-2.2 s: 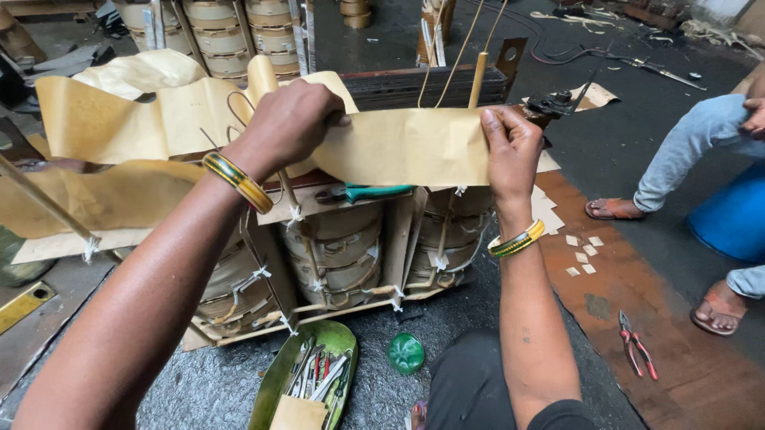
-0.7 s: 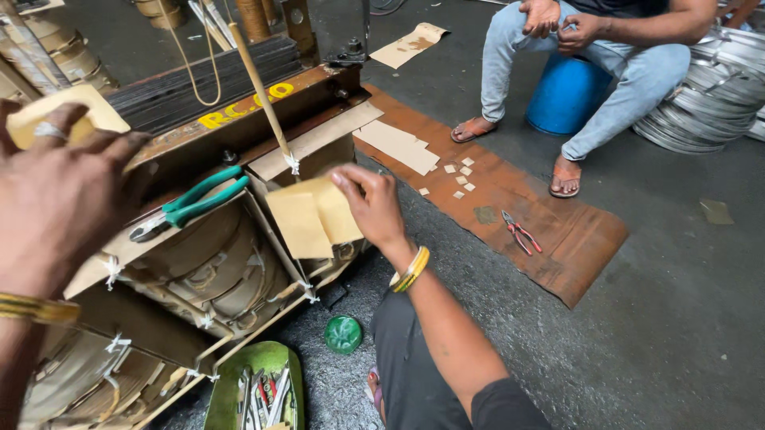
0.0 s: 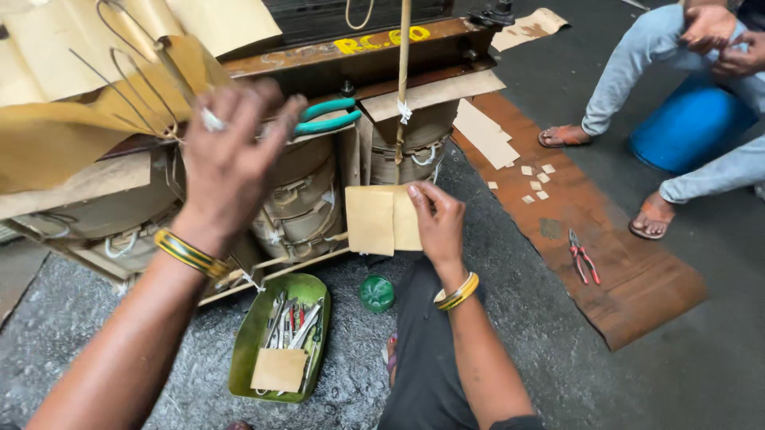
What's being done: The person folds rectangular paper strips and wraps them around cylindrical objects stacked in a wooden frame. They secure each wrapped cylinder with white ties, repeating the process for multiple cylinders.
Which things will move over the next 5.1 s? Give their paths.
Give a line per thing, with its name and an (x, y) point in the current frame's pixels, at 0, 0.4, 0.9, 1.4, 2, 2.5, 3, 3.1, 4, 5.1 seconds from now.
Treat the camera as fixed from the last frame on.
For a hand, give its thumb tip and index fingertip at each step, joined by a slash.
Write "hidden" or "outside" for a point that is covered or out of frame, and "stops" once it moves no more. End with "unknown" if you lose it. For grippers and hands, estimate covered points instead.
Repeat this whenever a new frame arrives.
tan paper strip: (382, 219) (378, 245) (376, 287) (388, 300) (394, 314) (393, 311) (395, 312) (396, 310) (401, 323) (403, 324)
left hand: (270, 125)/(291, 99) (377, 260)/(330, 192) (341, 285)/(342, 266) (338, 295)/(342, 286) (332, 315)/(350, 301) (339, 315)/(349, 306) (356, 311)/(358, 302) (359, 311)/(359, 302) (350, 323)/(362, 316) (364, 334)/(369, 331)
right hand: (410, 188)/(408, 185) (402, 222)/(400, 218) (424, 252)/(417, 248) (439, 282)/(433, 273) (453, 308)/(450, 302) (454, 309)/(445, 304) (436, 309)/(440, 295) (438, 308)/(437, 295) (469, 317)/(459, 318) (452, 311)/(454, 305)

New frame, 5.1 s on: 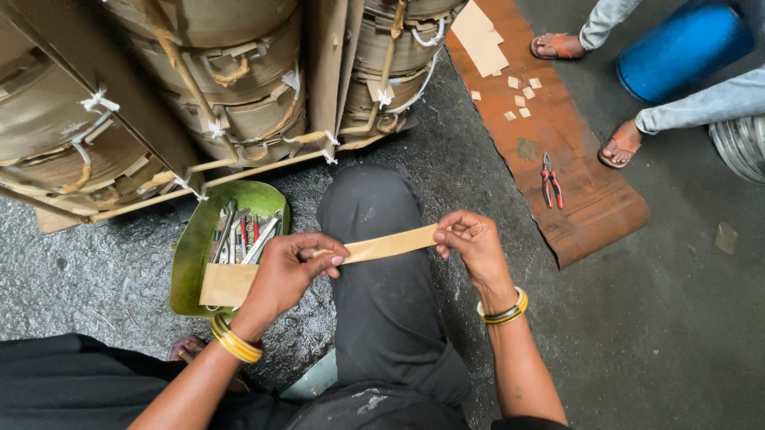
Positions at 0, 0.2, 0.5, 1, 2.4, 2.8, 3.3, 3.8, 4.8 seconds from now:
tan paper strip: (382, 246) (388, 248) (389, 248) (428, 244) (239, 267) (248, 300) (231, 311) (198, 292) (139, 258)
left hand: (339, 257)/(344, 254) (348, 267)/(347, 258) (360, 264)/(347, 261) (369, 281)/(366, 272) (201, 281)/(229, 265) (234, 272)/(242, 270) (227, 257)/(230, 244) (184, 232)/(191, 222) (92, 202)/(50, 171)
right hand: (437, 233)/(440, 227) (435, 221)/(445, 207) (427, 215)/(427, 209) (365, 278)/(396, 245) (355, 233)/(341, 191) (352, 234)/(332, 195) (343, 229)/(324, 190) (289, 215)/(264, 185) (129, 201)/(123, 201)

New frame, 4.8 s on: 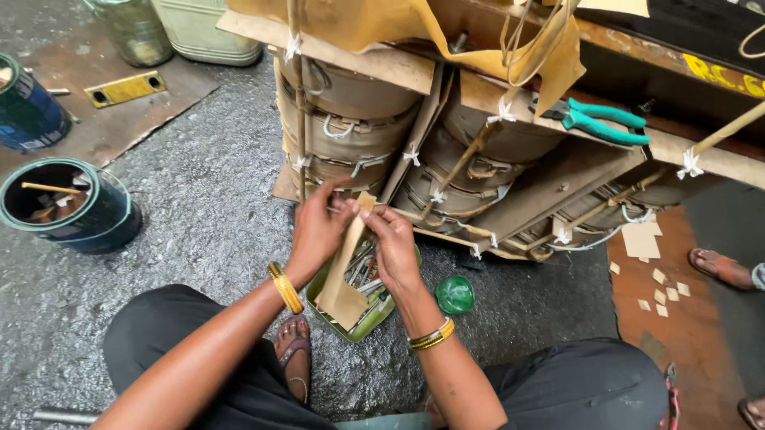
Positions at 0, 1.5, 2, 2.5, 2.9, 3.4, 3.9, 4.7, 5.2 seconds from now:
tan paper strip: (347, 251) (352, 186) (362, 182) (349, 164) (359, 157) (324, 105) (335, 115) (343, 136) (349, 161)
left hand: (351, 203)/(345, 175) (334, 135)/(328, 125) (332, 172)/(341, 146) (331, 153)/(332, 145) (337, 158)/(341, 138) (348, 134)/(344, 132) (350, 153)/(345, 146) (352, 162)/(340, 154) (358, 172)/(343, 165)
right hand: (365, 213)/(361, 211) (338, 159)/(332, 150) (352, 144)/(340, 140) (345, 150)/(335, 142) (364, 154)/(360, 163) (375, 142)/(363, 132) (359, 145)/(354, 132) (357, 146)/(351, 136) (360, 153)/(353, 143)

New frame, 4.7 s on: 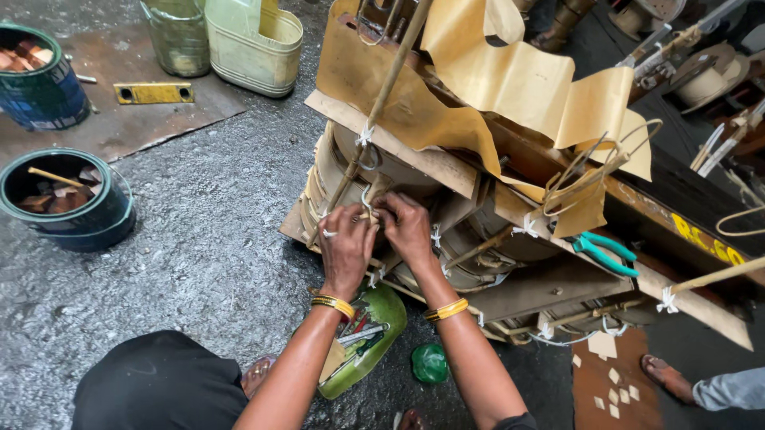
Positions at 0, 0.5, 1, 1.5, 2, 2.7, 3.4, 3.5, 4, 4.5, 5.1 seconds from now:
tan paper strip: (372, 201) (370, 222) (372, 241) (362, 178) (384, 185) (373, 201) (354, 226) (354, 203) (376, 184) (377, 196) (369, 201)
left hand: (375, 226)/(366, 218) (377, 234)/(363, 225) (372, 214)/(383, 230) (373, 198)/(373, 198) (368, 200)/(366, 195) (372, 223)/(366, 210) (347, 195)/(356, 206) (349, 204)/(358, 205) (369, 192)/(370, 192) (355, 206)/(367, 188) (360, 215)/(359, 198)
right hand: (381, 212)/(378, 202) (381, 217)/(377, 207) (382, 219)/(380, 205) (383, 206)/(393, 201) (378, 218)/(381, 201) (370, 210)/(372, 211) (367, 215)/(373, 208) (369, 213)/(375, 209) (371, 213)/(380, 199) (362, 211)/(365, 203) (366, 209)/(360, 215)

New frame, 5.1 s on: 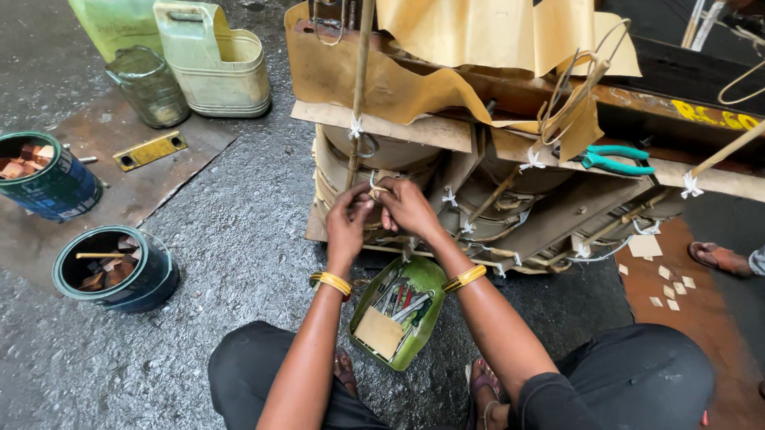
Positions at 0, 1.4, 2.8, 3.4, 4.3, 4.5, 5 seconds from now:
left hand: (374, 200)/(368, 186) (368, 177)/(362, 190) (363, 195)/(372, 179) (374, 189)/(376, 179) (364, 172)/(371, 180) (365, 188)/(371, 185) (366, 184)/(373, 187)
right hand: (377, 193)/(374, 200) (379, 200)/(382, 189) (375, 195)/(379, 198) (374, 185)/(376, 201) (379, 196)/(383, 185) (376, 188)/(381, 196) (397, 245)/(404, 220)

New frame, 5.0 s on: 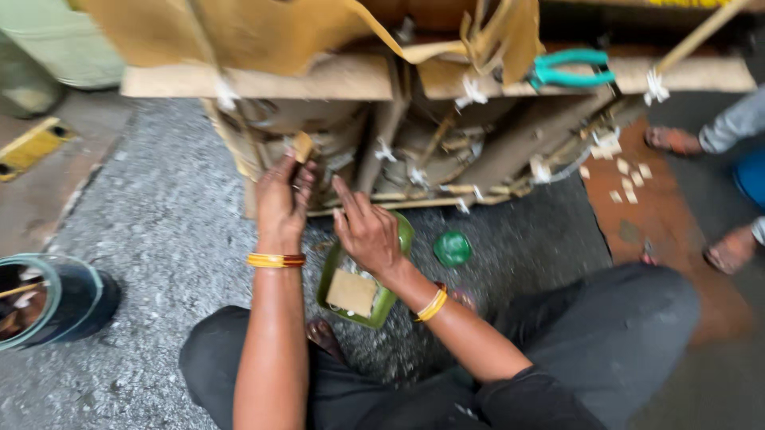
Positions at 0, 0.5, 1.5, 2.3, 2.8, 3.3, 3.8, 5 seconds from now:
left hand: (289, 149)/(300, 150) (277, 154)/(286, 152) (295, 143)/(303, 135) (304, 143)/(307, 137) (308, 149)/(308, 148) (305, 156)/(299, 153) stops
right hand: (342, 214)/(343, 184) (439, 269)/(458, 228) (296, 168)/(323, 136) (322, 136)/(320, 133) (330, 173)/(316, 150) (323, 164)/(312, 143) (326, 167)/(310, 149) (315, 151)/(312, 146)

